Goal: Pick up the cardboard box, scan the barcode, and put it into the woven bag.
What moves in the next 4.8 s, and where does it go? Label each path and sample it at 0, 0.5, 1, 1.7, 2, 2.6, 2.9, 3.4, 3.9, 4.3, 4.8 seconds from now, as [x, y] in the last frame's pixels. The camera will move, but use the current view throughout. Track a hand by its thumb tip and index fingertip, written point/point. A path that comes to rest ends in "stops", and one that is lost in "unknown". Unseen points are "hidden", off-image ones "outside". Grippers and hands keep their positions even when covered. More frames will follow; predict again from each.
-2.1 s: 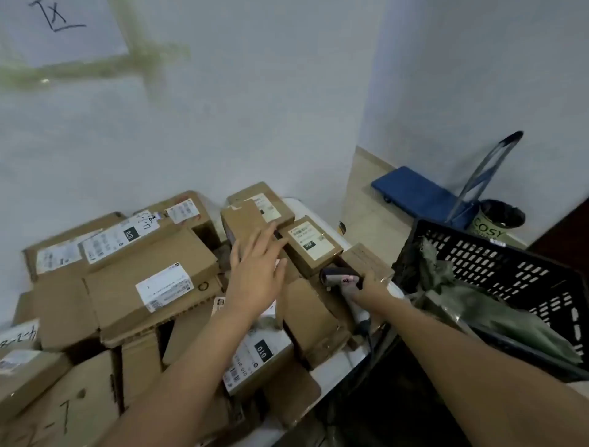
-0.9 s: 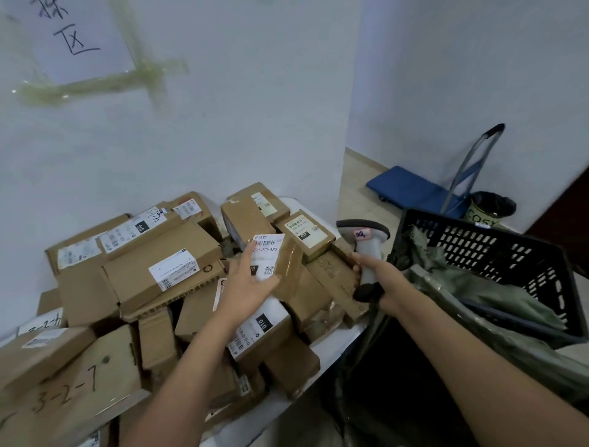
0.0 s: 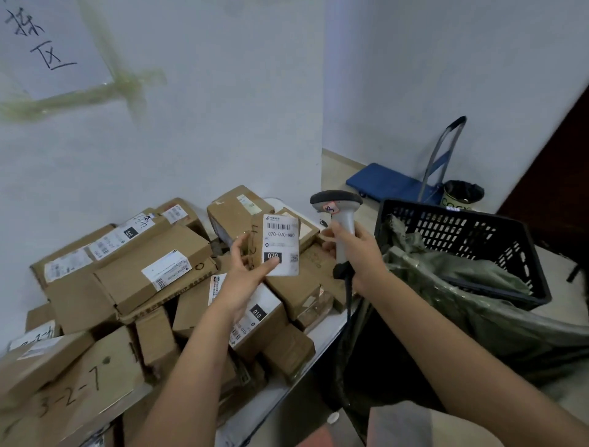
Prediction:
gray handheld barcode scanner: [341, 221] [348, 238] [345, 244] [347, 248] [420, 295] [474, 370] [474, 369] [423, 339] [345, 286] [312, 278] [312, 274]
small cardboard box with 070 label: [276, 245] [275, 244] [281, 247] [283, 245] [337, 263] [386, 377] [383, 361] hidden hidden hidden hidden
cardboard box with narrow white label: [198, 302] [198, 302] [198, 302] [198, 302] [198, 302] [198, 302] [198, 302] [198, 302] [198, 302] [212, 293] [223, 276]
left hand: [279, 261]/[251, 232] [284, 260]/[254, 236] [288, 263]/[257, 243] [290, 259]/[258, 240] [327, 271]/[324, 270] [390, 367]/[385, 380] [386, 359]/[375, 369] [368, 367]/[365, 368] [277, 285]/[283, 275] [236, 313]/[224, 278] [214, 260]/[222, 261]
right hand: [331, 225]/[330, 225] [324, 238]/[325, 242] [322, 240]/[328, 247] [325, 246]/[329, 251] [400, 286]/[400, 292] [454, 358]/[458, 368] [455, 363]/[458, 368] [407, 335]/[409, 340] [329, 287]/[333, 295] [295, 281]/[300, 287] [294, 277]/[298, 282]

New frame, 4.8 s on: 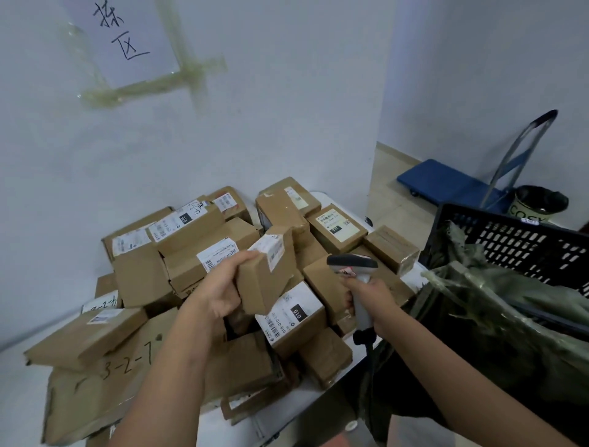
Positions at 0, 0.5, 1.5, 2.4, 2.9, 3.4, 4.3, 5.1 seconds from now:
gray handheld barcode scanner: [359, 279] [353, 256] [359, 257] [504, 354] [518, 425] [506, 425] [447, 359] [397, 308]
cardboard box with narrow white label: [266, 269] [285, 270] [294, 268] [413, 337] [413, 412] [417, 389] hidden hidden
left hand: [261, 254]/[268, 256] [248, 245]/[275, 259] [256, 240]/[282, 257] [399, 303]/[410, 316] [412, 379]/[423, 401] [414, 376]/[413, 385] [389, 363]/[394, 363] [301, 338]/[273, 289]
right hand: [339, 281]/[342, 286] [330, 258]/[332, 263] [336, 261]/[338, 266] [484, 339]/[483, 346] [501, 405]/[498, 414] [490, 407]/[486, 415] [430, 347]/[431, 354] [379, 304]/[379, 312]

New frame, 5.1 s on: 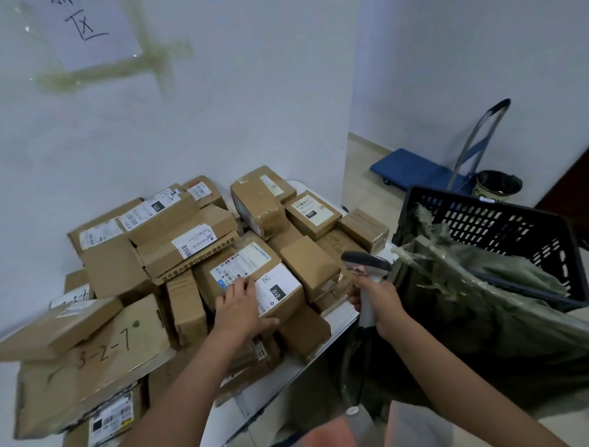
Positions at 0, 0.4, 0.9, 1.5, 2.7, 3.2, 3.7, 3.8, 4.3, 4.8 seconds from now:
gray handheld barcode scanner: [367, 279] [363, 280] [358, 270] [357, 240] [358, 240] [366, 227] [362, 219] [361, 219] [388, 219] [480, 328]
cardboard box with 010 label: [278, 293] [282, 297] [275, 286] [289, 244] [298, 252] [301, 241] [303, 238] [302, 238] [301, 232] [405, 307]
left hand: [280, 316]/[251, 273] [279, 319]/[258, 278] [271, 295]/[265, 254] [280, 253]/[280, 214] [305, 256]/[277, 246] [311, 247]/[268, 221] [314, 244]/[272, 217] [314, 243]/[272, 216] [303, 235]/[270, 215] [399, 293]/[398, 297]
right hand: [351, 277]/[352, 284] [347, 279]/[348, 285] [341, 267]/[342, 273] [339, 237]/[340, 239] [337, 237]/[342, 243] [344, 228]/[348, 235] [341, 218]/[346, 225] [341, 217]/[347, 225] [366, 214]/[365, 225] [462, 315]/[460, 326]

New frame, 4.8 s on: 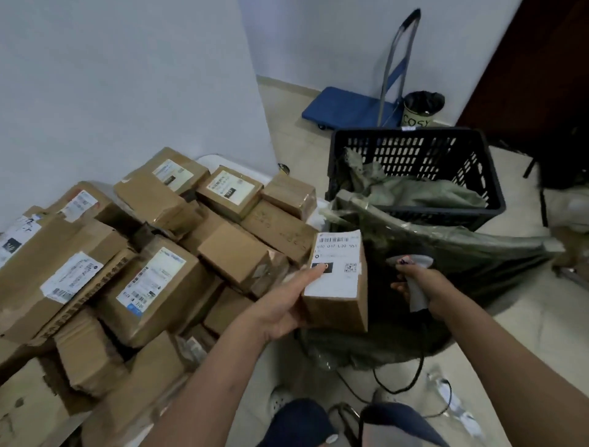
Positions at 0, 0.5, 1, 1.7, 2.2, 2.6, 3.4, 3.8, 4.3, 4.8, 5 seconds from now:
gray handheld barcode scanner: [413, 275] [440, 309] [433, 310] [385, 288] [319, 256] [307, 252] [308, 257] [309, 262] [298, 253] [280, 240] [280, 239]
cardboard box with 010 label: [337, 279] [371, 323] [380, 296] hidden hidden hidden hidden hidden hidden hidden hidden
small cardboard box with white label: [235, 256] [235, 256] [235, 256] [235, 256] [235, 256] [249, 253] [236, 274] [223, 278] [223, 263] [233, 271] [235, 269]
left hand: [324, 271]/[328, 272] [369, 306]/[366, 324] [382, 309]/[378, 313] [337, 314]/[338, 312] [237, 274]/[243, 283] [269, 242]/[253, 223] [239, 282]/[238, 245] [251, 292]/[235, 238] [213, 267]/[187, 248] [235, 281]/[198, 248] [236, 281]/[199, 249]
right hand: [396, 266]/[397, 277] [424, 299]/[426, 310] [420, 302]/[421, 311] [370, 285]/[371, 290] [300, 258]/[303, 263] [288, 254]/[291, 260] [291, 258]/[295, 265] [291, 262]/[292, 267] [278, 256]/[282, 262] [262, 246]/[267, 256] [261, 245]/[269, 255]

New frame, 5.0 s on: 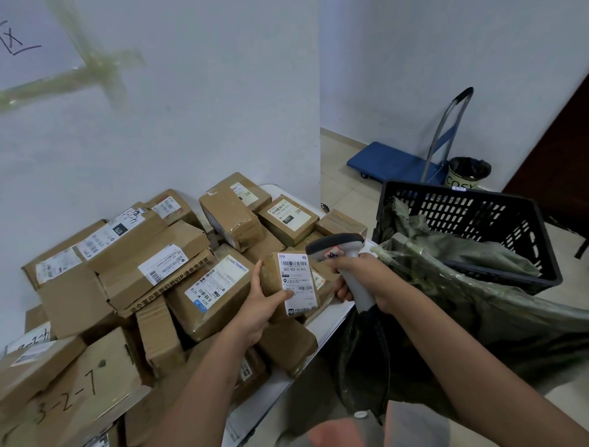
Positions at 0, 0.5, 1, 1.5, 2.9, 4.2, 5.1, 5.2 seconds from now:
gray handheld barcode scanner: [345, 261] [345, 264] [353, 266] [443, 320] [436, 342] [355, 302] [337, 294] [334, 295]
small cardboard box with white label: [289, 285] [290, 285] [295, 285] [370, 324] hidden hidden hidden hidden
small taped cardboard box: [289, 345] [289, 345] [289, 345] [289, 345] [289, 345] [292, 318] [288, 298] [290, 308]
left hand: [293, 294]/[262, 260] [294, 295]/[262, 261] [300, 296]/[269, 261] [363, 314]/[354, 299] [387, 361]/[383, 358] [294, 311]/[283, 287] [260, 281]/[266, 270] [266, 278]/[272, 279]
right hand: [327, 263]/[332, 274] [326, 264]/[331, 274] [335, 267]/[337, 275] [426, 309]/[424, 320] [421, 334]/[422, 341] [340, 301]/[342, 311] [319, 291]/[321, 298] [317, 293]/[319, 296]

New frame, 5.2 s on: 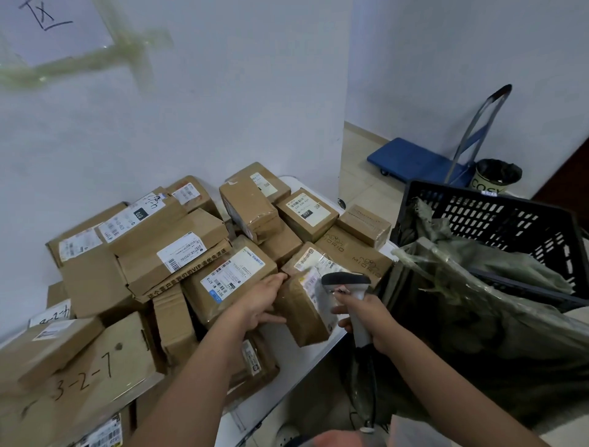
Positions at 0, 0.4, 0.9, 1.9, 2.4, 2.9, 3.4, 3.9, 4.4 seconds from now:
gray handheld barcode scanner: [352, 297] [342, 315] [347, 311] [376, 271] [371, 268] [371, 266] [447, 319] [499, 392] [502, 390]
small taped cardboard box: [306, 307] [305, 339] [294, 344] [312, 281] [313, 281] [313, 281] [357, 346] [408, 389] [428, 367]
left hand: [283, 274]/[288, 275] [326, 318]/[298, 294] [306, 331]/[292, 296] [303, 296]/[273, 261] [304, 295]/[275, 262] [304, 296]/[278, 264] [334, 331]/[338, 329] [399, 370]/[400, 385] [423, 350]/[422, 361]
right hand: [335, 294]/[336, 297] [326, 309]/[326, 317] [329, 304]/[329, 311] [354, 268]/[359, 279] [348, 268]/[353, 278] [349, 265]/[355, 276] [429, 309]/[427, 321] [479, 376]/[483, 391] [486, 375]/[487, 387]

